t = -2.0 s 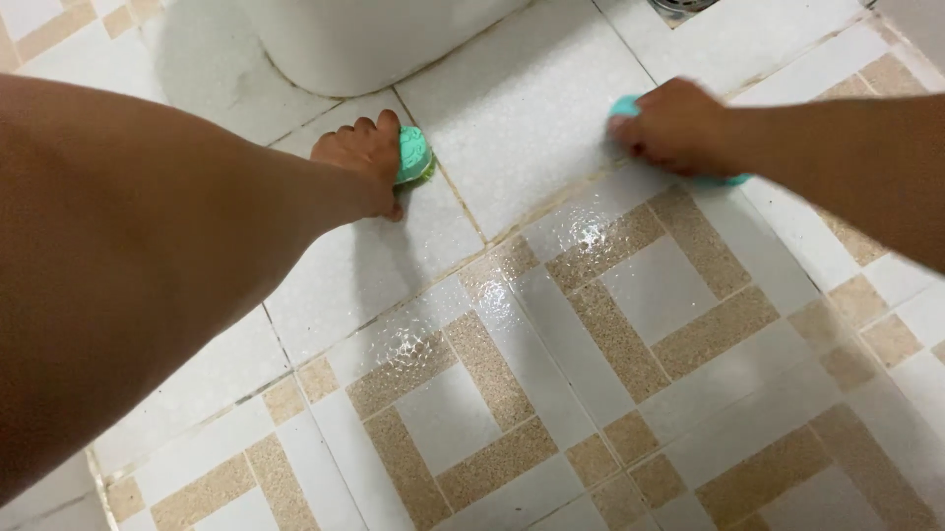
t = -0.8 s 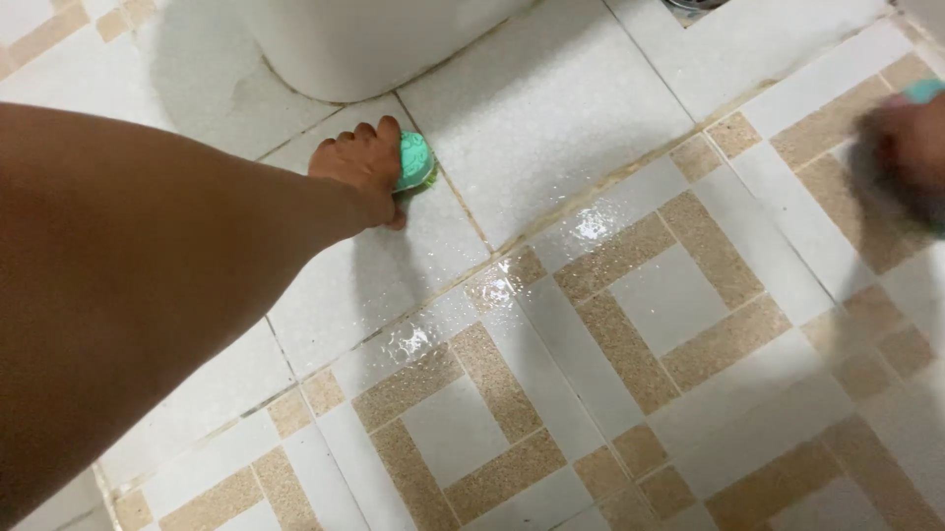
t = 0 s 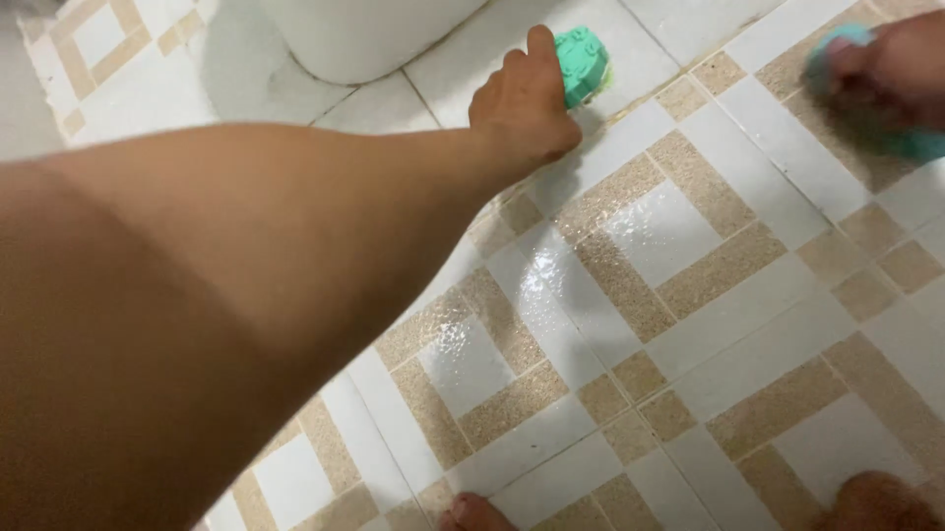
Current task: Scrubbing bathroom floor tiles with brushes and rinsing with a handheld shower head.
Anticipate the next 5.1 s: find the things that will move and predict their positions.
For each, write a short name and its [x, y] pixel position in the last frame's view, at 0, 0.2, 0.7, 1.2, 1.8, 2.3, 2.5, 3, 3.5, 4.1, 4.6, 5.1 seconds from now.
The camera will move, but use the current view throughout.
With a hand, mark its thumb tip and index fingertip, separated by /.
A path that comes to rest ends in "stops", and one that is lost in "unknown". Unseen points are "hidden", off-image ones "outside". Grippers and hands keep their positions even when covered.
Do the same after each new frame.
mint green embossed scrub brush: [577, 68] [617, 98] hidden hidden hidden hidden hidden hidden hidden hidden hidden hidden
teal scrub brush with handle: [883, 96] [864, 249] hidden hidden hidden hidden hidden hidden hidden hidden hidden hidden
left hand: [552, 138]/[536, 68] [675, 144]/[569, 91] unknown
right hand: [770, 159]/[789, 186] [778, 184]/[811, 220] unknown

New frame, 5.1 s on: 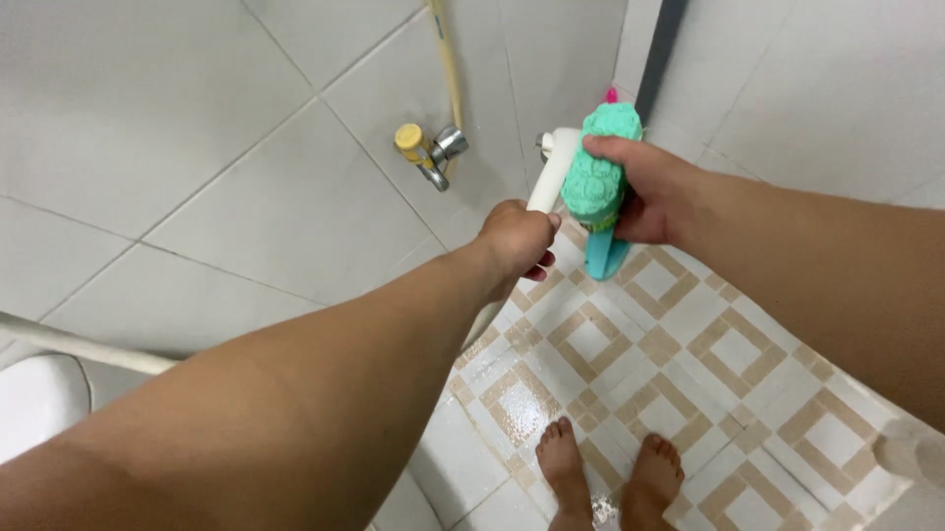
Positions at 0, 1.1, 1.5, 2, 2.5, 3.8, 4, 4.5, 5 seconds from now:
mint green embossed scrub brush: [601, 164] [687, 141] [718, 155] [711, 153] [699, 159] [856, 202] [852, 177] [798, 106] [799, 126]
teal scrub brush with handle: [602, 248] [643, 213] [671, 222] [668, 220] [746, 129] [847, 286] [839, 259] [773, 185] [776, 202]
white handheld shower head with hose: [558, 152] [663, 113] [696, 125] [693, 115] [698, 95] outside outside outside outside
left hand: [557, 217]/[551, 227] [472, 144]/[465, 128] [453, 155]/[449, 146] [464, 158]/[448, 144] [701, 96]/[713, 136] outside outside outside outside
right hand: [584, 141]/[572, 157] [679, 120]/[670, 124] [705, 136]/[695, 138] [700, 140]/[687, 137] [678, 155]/[669, 132] [839, 175]/[834, 188] [832, 152]/[826, 168] [787, 78]/[780, 98] [787, 97]/[778, 118]

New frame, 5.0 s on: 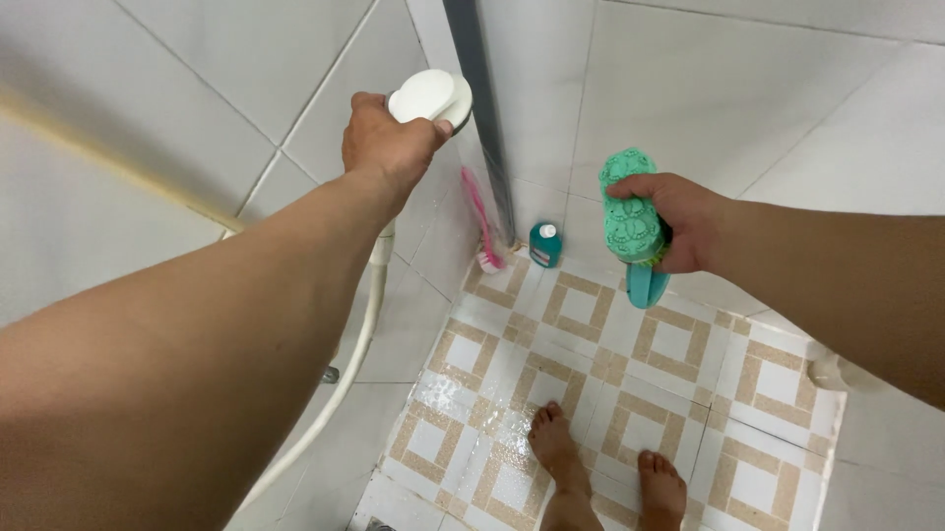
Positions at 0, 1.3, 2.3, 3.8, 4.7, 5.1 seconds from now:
mint green embossed scrub brush: [632, 208] [601, 180] [590, 181] [606, 154] [597, 149] [593, 129]
teal scrub brush with handle: [645, 280] [621, 250] [617, 248] [638, 217] [635, 209] [630, 198]
white handheld shower head with hose: [431, 100] [417, 58] [399, 32] [462, 61] [449, 91] [428, 56]
left hand: [446, 130]/[388, 107] [432, 90]/[368, 52] [411, 58]/[365, 27] [466, 82]/[444, 103] [460, 115]/[419, 112] [448, 81]/[401, 79]
right hand: [610, 190]/[612, 202] [578, 165]/[583, 177] [567, 167]/[575, 183] [587, 145]/[588, 150] [576, 139]/[576, 146] [571, 120]/[573, 130]

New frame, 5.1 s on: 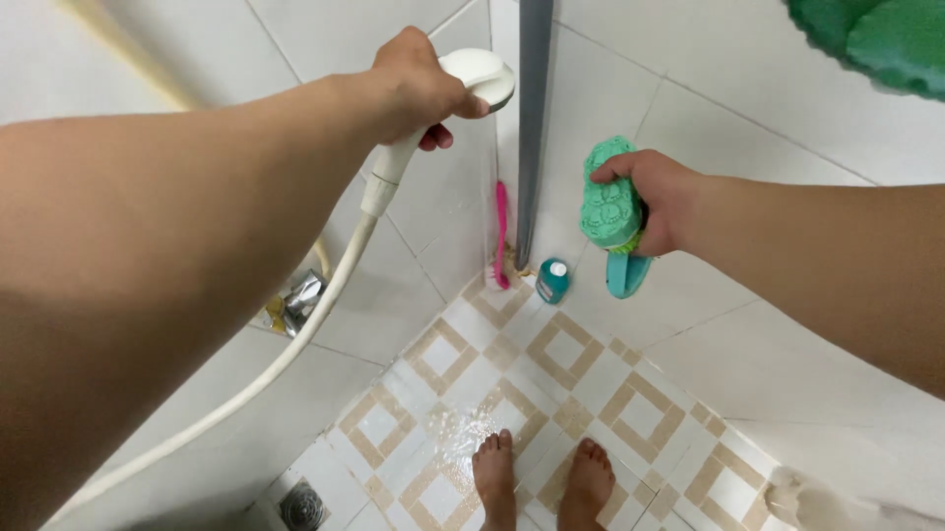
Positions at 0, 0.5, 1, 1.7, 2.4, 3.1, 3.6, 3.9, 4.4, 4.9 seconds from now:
mint green embossed scrub brush: [611, 193] [675, 216] [790, 317] [851, 457] outside outside outside outside outside outside
teal scrub brush with handle: [625, 268] [669, 302] [755, 412] outside outside outside outside outside outside outside
white handheld shower head with hose: [475, 80] [466, 62] [494, 106] [524, 113] [545, 117] [613, 133] [669, 156] [768, 182] [876, 246] outside
left hand: [486, 109]/[445, 92] [481, 88]/[424, 67] [508, 137]/[453, 120] [531, 151]/[472, 104] [550, 154]/[491, 108] [617, 165]/[553, 138] [669, 193]/[608, 158] [763, 223]/[693, 176] [858, 291]/[778, 212] [921, 360]/[847, 273]
right hand: [593, 178]/[593, 188] [660, 191]/[659, 203] [777, 286]/[768, 294] [850, 421]/[839, 422] [902, 499]/[877, 491] outside outside outside outside outside

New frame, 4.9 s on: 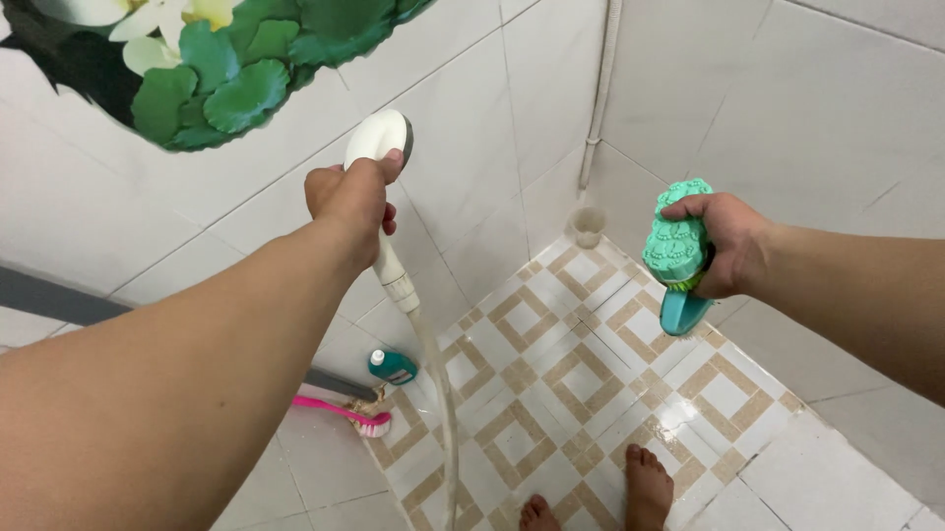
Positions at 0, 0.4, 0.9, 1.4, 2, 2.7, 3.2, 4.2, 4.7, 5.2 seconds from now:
mint green embossed scrub brush: [678, 233] [664, 232] [696, 216] [770, 231] [914, 233] [787, 236] [748, 185] [720, 168] [734, 154] [757, 173]
teal scrub brush with handle: [682, 305] [664, 303] [687, 293] [745, 301] [797, 321] [784, 305] [750, 247] [718, 230] [729, 218] [761, 234]
white handheld shower head with hose: [380, 143] [410, 87] [492, 62] [535, 73] [564, 76] [501, 76] [457, 10] outside outside [502, 107]
left hand: [397, 161]/[356, 177] [428, 112]/[381, 126] [506, 84]/[482, 111] [543, 92]/[519, 120] [571, 95]/[542, 119] [524, 104]/[464, 110] [484, 34]/[414, 50] outside outside [516, 119]/[470, 129]
right hand: [664, 214]/[660, 221] [656, 209]/[654, 223] [688, 194]/[682, 202] [789, 199]/[786, 211] [867, 216]/[849, 229] [850, 218]/[833, 225] [799, 164]/[788, 173] [755, 229]/[752, 239] [774, 125]/[774, 140] [784, 145]/[788, 156]

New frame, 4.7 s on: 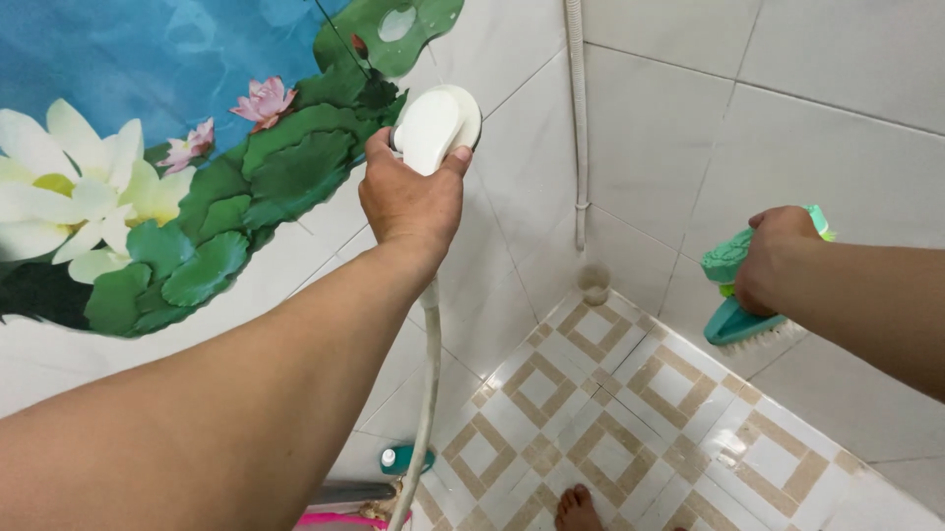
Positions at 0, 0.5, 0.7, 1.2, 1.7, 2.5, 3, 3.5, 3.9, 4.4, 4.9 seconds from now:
mint green embossed scrub brush: [735, 252] [764, 278] [759, 284] [736, 298] [724, 288] [653, 338] [630, 308] [616, 251] [552, 223] [484, 207] [458, 211]
teal scrub brush with handle: [743, 322] [782, 346] [779, 350] [755, 366] [743, 361] [680, 418] [666, 383] [656, 314] [595, 276] [534, 240] [515, 231]
white handheld shower head with hose: [437, 127] [474, 260] [493, 316] [549, 359] [539, 319] [462, 343] [435, 345] [441, 298] [392, 255] [347, 276] [376, 307]
left hand: [464, 154]/[389, 134] [489, 276]/[444, 282] [504, 332]/[469, 345] [560, 379]/[532, 388] [557, 340]/[515, 342] [471, 374]/[436, 361] [445, 377]/[418, 358] [452, 339]/[421, 303] [407, 289]/[361, 240] [373, 305]/[320, 274] [400, 326]/[347, 308]
right hand: [773, 223]/[777, 235] [788, 249]/[796, 259] [775, 255]/[778, 261] [734, 270]/[732, 278] [713, 266]/[713, 276] [634, 316]/[632, 320] [608, 291]/[610, 297] [595, 235]/[595, 242] [530, 210]/[535, 219] [462, 203]/[471, 214] [436, 213]/[444, 219]

